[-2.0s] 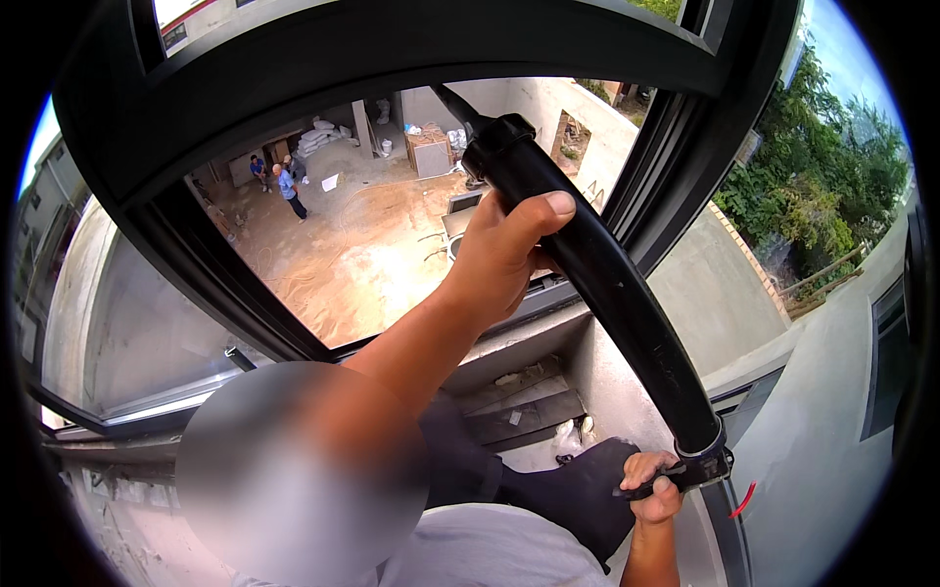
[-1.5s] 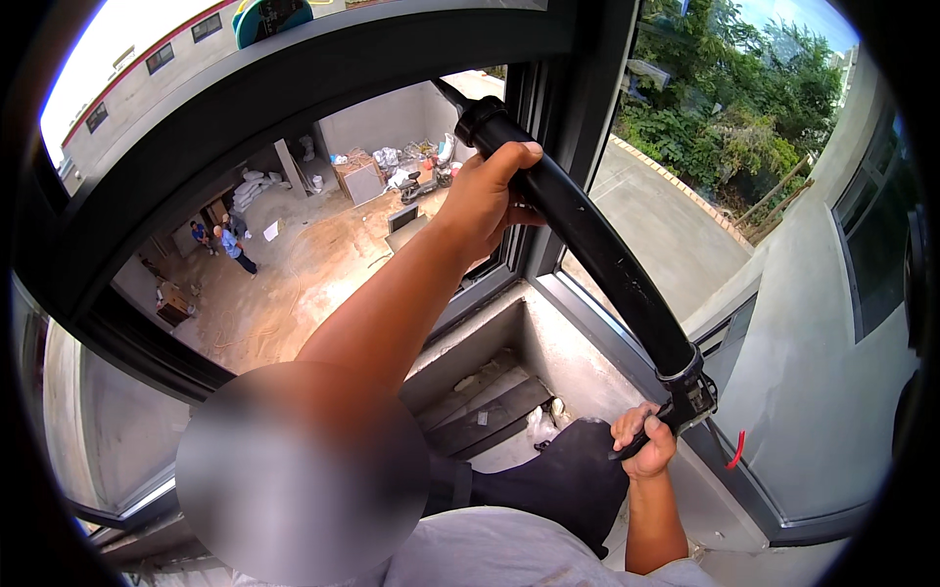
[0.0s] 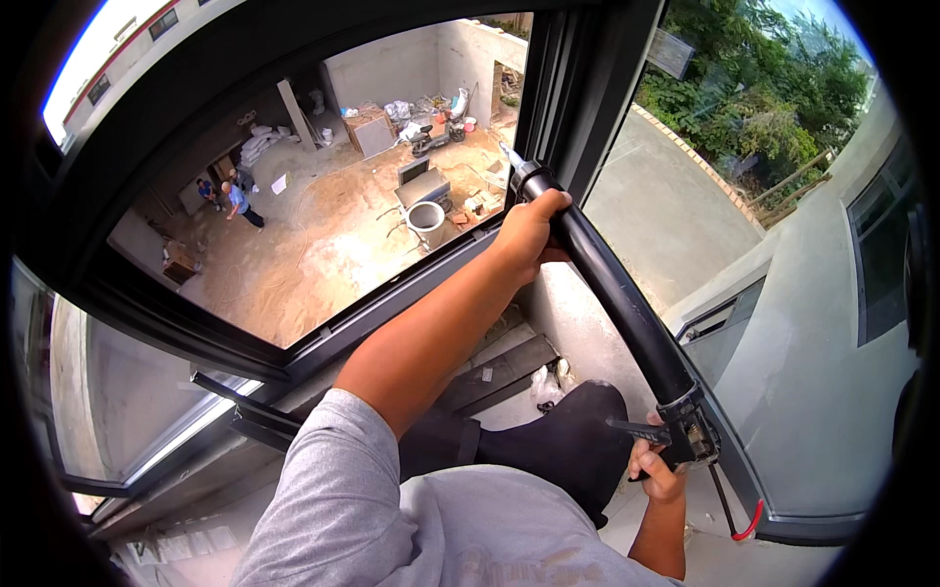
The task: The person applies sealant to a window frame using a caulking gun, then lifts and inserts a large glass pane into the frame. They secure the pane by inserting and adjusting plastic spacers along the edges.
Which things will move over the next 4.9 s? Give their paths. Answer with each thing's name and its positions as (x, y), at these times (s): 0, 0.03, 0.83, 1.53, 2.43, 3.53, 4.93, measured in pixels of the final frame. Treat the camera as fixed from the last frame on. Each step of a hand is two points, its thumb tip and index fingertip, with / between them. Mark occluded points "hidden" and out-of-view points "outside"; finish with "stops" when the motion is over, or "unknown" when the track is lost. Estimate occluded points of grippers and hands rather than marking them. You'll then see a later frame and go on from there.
black caulking gun: (617, 301) (612, 311) (419, 424) (407, 428) (407, 426) (540, 354) (580, 318)
left hand: (564, 200)/(569, 214) (555, 219)/(560, 231) (345, 369)/(357, 373) (338, 376)/(344, 382) (343, 375)/(348, 380) (488, 285)/(486, 296) (552, 240)/(550, 251)
right hand: (644, 459)/(651, 417) (643, 467)/(649, 427) (537, 471)/(528, 453) (522, 472)/(516, 454) (528, 472)/(523, 454) (625, 436)/(639, 429) (627, 443)/(633, 398)

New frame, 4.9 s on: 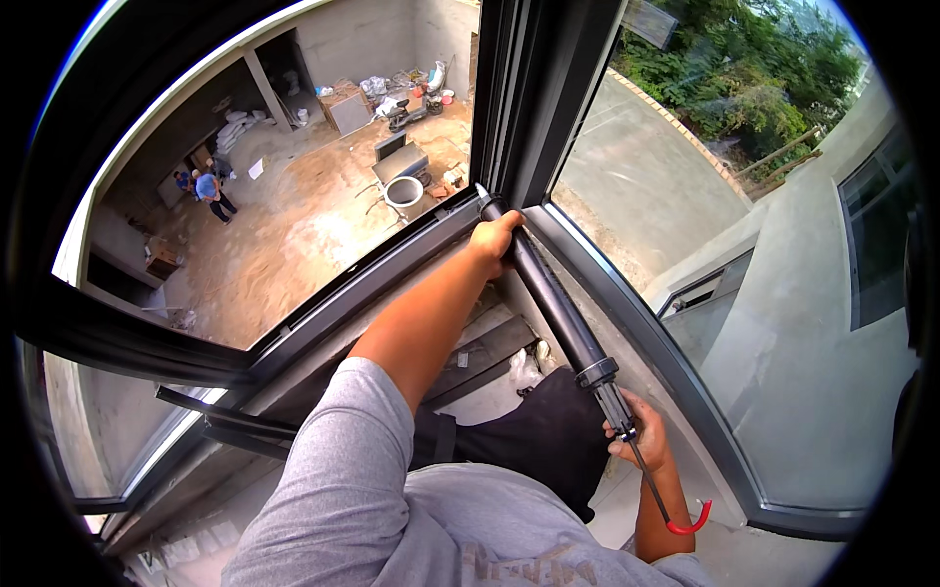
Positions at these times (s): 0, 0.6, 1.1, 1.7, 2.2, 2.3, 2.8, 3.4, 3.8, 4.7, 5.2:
black caulking gun: (555, 304) (588, 263) (665, 172) (662, 164) (659, 164) (656, 173) (622, 225) (591, 272) (588, 281) (578, 286) (604, 301)
left hand: (522, 217)/(522, 229) (553, 164)/(544, 173) (615, 45)/(610, 75) (613, 27)/(595, 56) (607, 37)/(590, 64) (605, 49)/(588, 72) (579, 129)/(563, 142) (547, 195)/(535, 207) (541, 211)/(534, 228) (529, 208)/(528, 222) (559, 227)/(566, 231)
right hand: (608, 444)/(616, 392) (603, 430)/(611, 401) (691, 407)/(686, 356) (707, 382)/(691, 340) (714, 372)/(687, 357) (711, 371)/(683, 364) (678, 379)/(660, 388) (644, 386)/(634, 399) (640, 385)/(631, 399) (664, 415)/(611, 381) (636, 447)/(623, 422)

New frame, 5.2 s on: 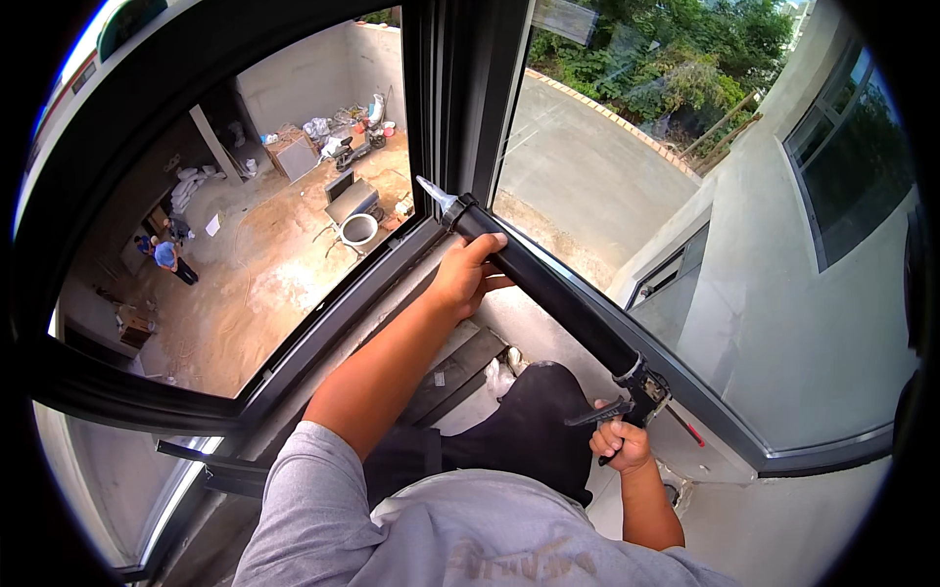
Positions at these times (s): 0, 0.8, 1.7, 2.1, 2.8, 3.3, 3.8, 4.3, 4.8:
black caulking gun: (555, 296) (591, 390) (570, 437) (495, 394) (510, 405) (510, 405) (510, 405) hidden hidden
left hand: (499, 237)/(507, 239) (567, 354)/(562, 352) (444, 435)/(446, 441) (446, 439)/(449, 445) (471, 467)/(475, 484) outside outside unknown
right hand: (617, 425)/(599, 405) (653, 466)/(645, 489) (598, 461)/(599, 480) (560, 457)/(560, 466) (631, 423)/(630, 429) (648, 469)/(648, 473) (620, 402)/(622, 401) outside unknown

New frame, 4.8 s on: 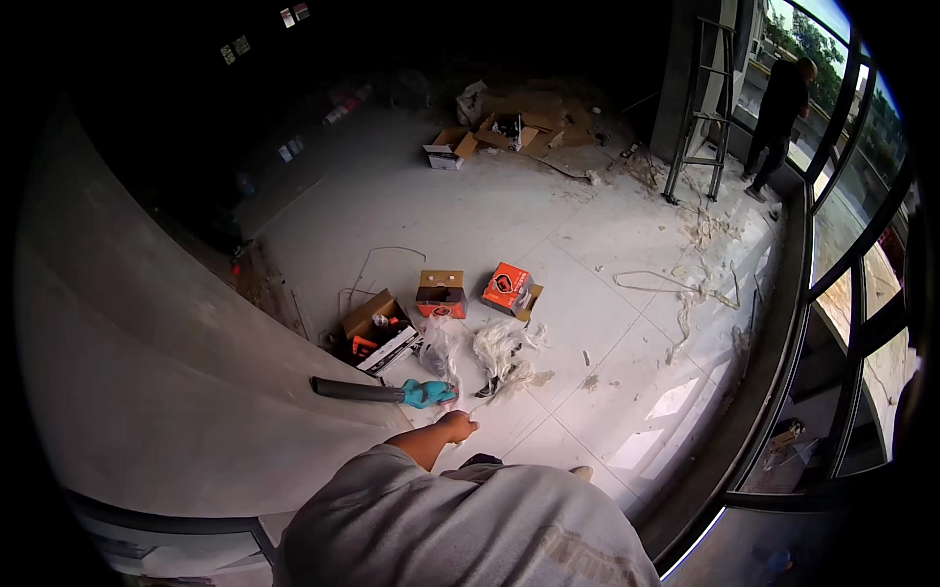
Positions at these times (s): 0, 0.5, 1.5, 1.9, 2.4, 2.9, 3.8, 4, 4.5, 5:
left hand: (478, 425)/(464, 431) (489, 415)/(487, 418) (488, 247)/(491, 253) (473, 243)/(474, 252) (379, 184)/(381, 184) (369, 216)/(372, 214) (285, 186)/(286, 187) (283, 191)/(285, 193) (247, 205)/(249, 205) (236, 199)/(238, 198)
right hand: (622, 560)/(615, 563) (726, 323)/(724, 328) (613, 169)/(616, 169) (536, 142)/(538, 144) (514, 143)/(516, 143) (385, 129)/(390, 129) (350, 140)/(352, 141) (303, 137)/(305, 137) (291, 147)/(292, 145) (267, 153)/(268, 151)

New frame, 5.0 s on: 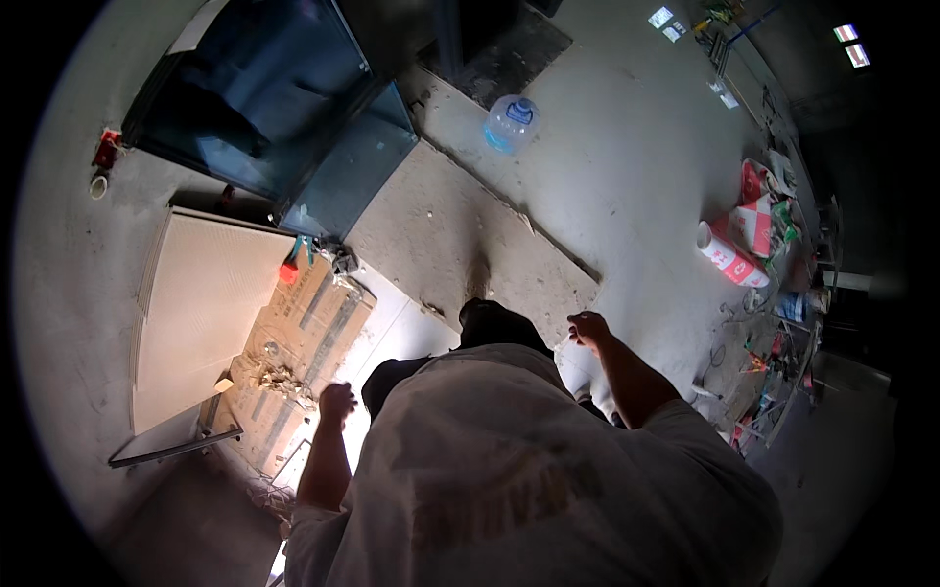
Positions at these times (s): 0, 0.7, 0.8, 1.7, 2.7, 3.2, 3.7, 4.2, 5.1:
black-edged glass pane: (352, 164) (352, 164) (352, 164) (363, 167) (379, 178) (371, 177) (365, 170) (393, 198) (406, 206)
black-edged glass pane: hidden (338, 144) (338, 144) (348, 157) (370, 169) (364, 170) (353, 167) stops
left hand: (345, 382)/(348, 389) (331, 294)/(337, 301) (320, 282)/(326, 288) (282, 227)/(291, 234) (301, 252)/(307, 251) (291, 244)/(296, 246) (288, 231)/(294, 239) (338, 267)/(343, 269) (353, 249)/(359, 270)
right hand: (567, 318)/(572, 324) (486, 166)/(496, 173) (471, 162)/(483, 165) (400, 81)/(411, 78) (418, 93)/(425, 94) (406, 87)/(416, 86) (402, 82)/(408, 84) (456, 116)/(462, 119) (446, 133)/(468, 136)

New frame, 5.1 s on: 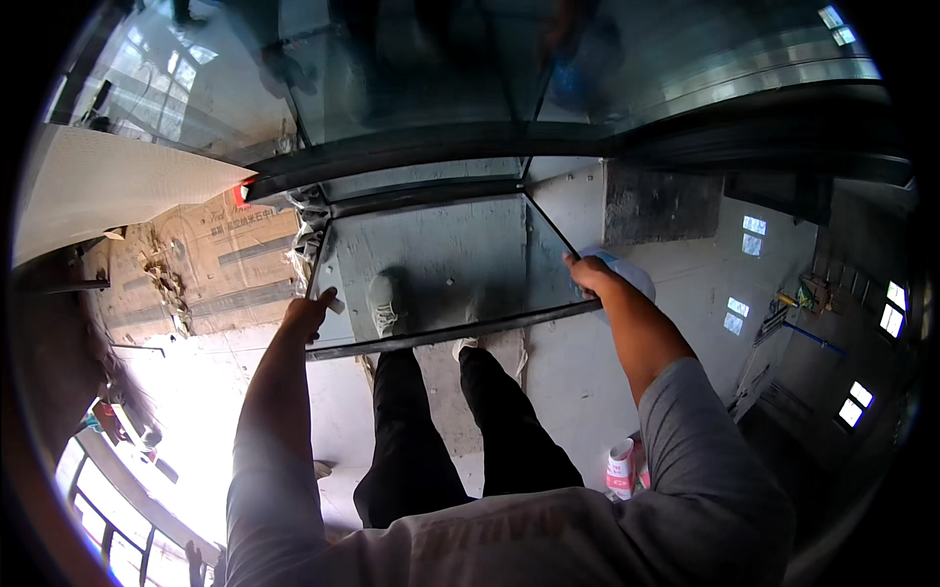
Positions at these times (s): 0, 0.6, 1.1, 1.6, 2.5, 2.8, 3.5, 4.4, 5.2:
black-edged glass pane: (438, 269) (397, 452) outside outside outside outside outside (169, 573) (131, 547)
left hand: (335, 291)/(323, 320) (328, 524)/(325, 547) outside outside outside outside outside outside (153, 568)/(156, 564)
right hand: (566, 253)/(579, 281) (554, 365)/(583, 385) (234, 546)/(271, 531) unknown

